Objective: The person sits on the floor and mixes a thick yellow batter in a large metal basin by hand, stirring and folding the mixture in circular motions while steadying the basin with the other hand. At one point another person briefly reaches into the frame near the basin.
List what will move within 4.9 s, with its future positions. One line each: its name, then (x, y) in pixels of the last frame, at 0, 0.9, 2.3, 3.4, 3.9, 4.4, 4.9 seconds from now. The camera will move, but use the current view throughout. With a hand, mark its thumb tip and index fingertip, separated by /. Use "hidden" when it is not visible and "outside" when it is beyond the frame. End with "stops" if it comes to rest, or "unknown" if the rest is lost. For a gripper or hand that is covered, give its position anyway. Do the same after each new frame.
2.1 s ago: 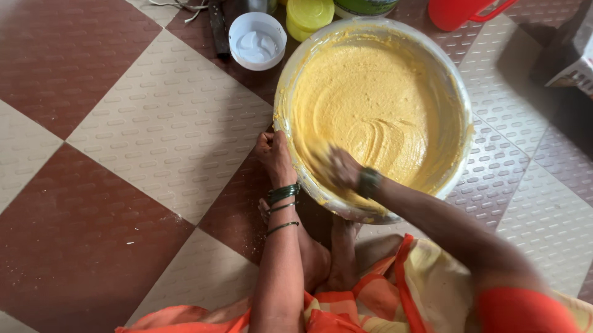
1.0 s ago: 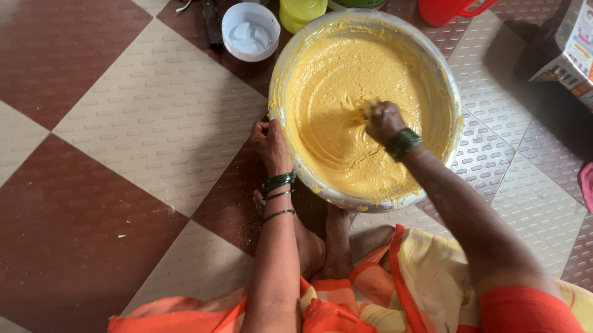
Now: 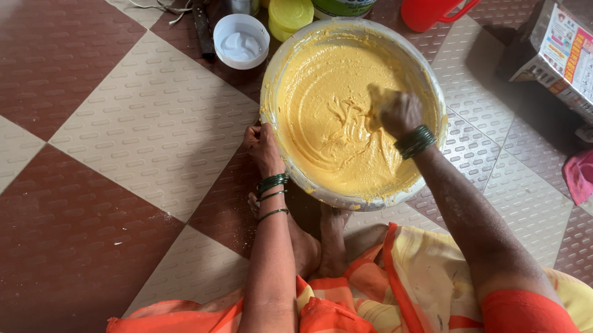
right hand: (378, 97)/(379, 103) (354, 56)/(359, 42) (325, 63)/(324, 59) (287, 115)/(291, 109) (375, 94)/(380, 78) (325, 166)/(317, 157) (389, 103)/(389, 106)

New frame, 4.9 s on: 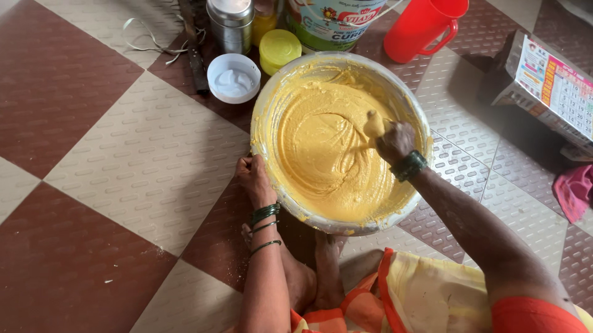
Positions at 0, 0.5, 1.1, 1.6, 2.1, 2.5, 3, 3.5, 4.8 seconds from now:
right hand: (378, 129)/(378, 131) (340, 90)/(339, 81) (323, 142)/(326, 143) (382, 146)/(376, 137) (325, 131)/(335, 100) (325, 165)/(323, 151) (364, 118)/(361, 114) (323, 169)/(316, 166) (358, 176)/(364, 162)

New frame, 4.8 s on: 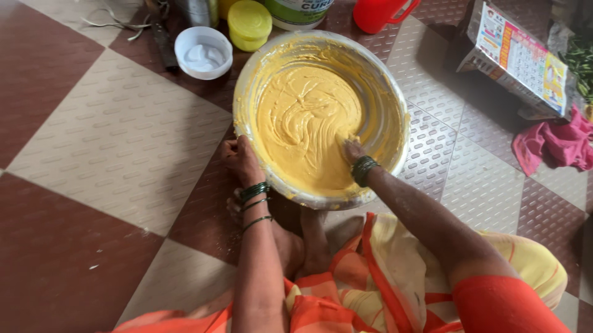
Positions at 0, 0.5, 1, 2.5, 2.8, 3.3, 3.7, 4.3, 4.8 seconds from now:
right hand: (336, 150)/(341, 137) (298, 67)/(312, 45) (307, 131)/(311, 111) (350, 158)/(339, 148) (333, 180)/(331, 176) (337, 128)/(343, 136) (332, 128)/(325, 132) (342, 104)/(340, 94) (314, 138)/(320, 121)

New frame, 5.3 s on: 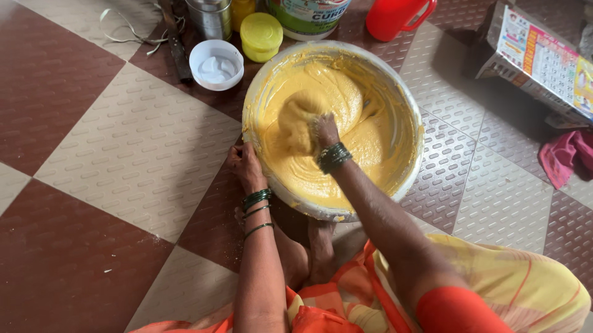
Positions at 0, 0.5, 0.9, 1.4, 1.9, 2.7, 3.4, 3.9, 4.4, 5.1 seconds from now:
left hand: (247, 143)/(247, 155) (248, 151)/(248, 163) (247, 151)/(247, 162) (249, 147)/(249, 159) (249, 153)/(246, 167) (253, 141)/(252, 154) stops
right hand: (317, 115)/(304, 117) (348, 88)/(343, 79) (301, 131)/(301, 114) (357, 146)/(357, 139) (302, 104)/(309, 93) (374, 120)/(373, 123) (333, 129)/(327, 129) (303, 125)/(299, 117) (324, 118)/(315, 115) (340, 115)/(342, 117)

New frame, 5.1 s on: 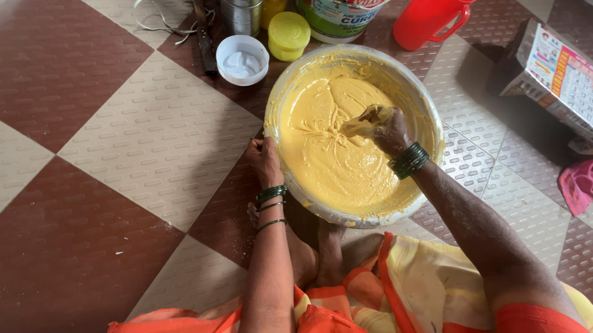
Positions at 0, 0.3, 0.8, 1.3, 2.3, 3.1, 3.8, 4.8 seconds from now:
right hand: (359, 121)/(361, 123) (351, 100)/(350, 103) (307, 93)/(306, 82) (329, 209)/(328, 198) (322, 167)/(328, 158) (380, 108)/(380, 95) (377, 115)/(371, 109) (386, 81)/(369, 94)

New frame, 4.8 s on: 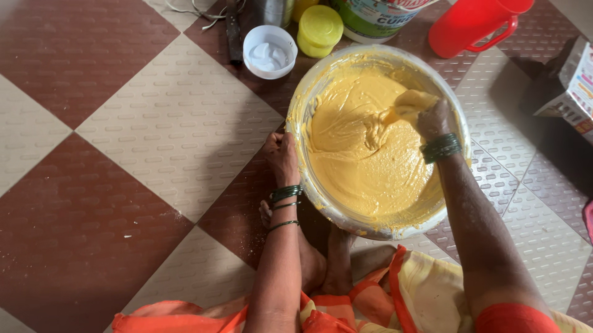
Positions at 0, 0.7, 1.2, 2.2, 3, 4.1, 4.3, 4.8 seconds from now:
right hand: (416, 87)/(395, 99) (322, 131)/(323, 109) (371, 117)/(374, 96) (322, 168)/(325, 175) (338, 148)/(335, 142) (406, 126)/(402, 113) (405, 155)/(401, 147) (385, 92)/(364, 94)

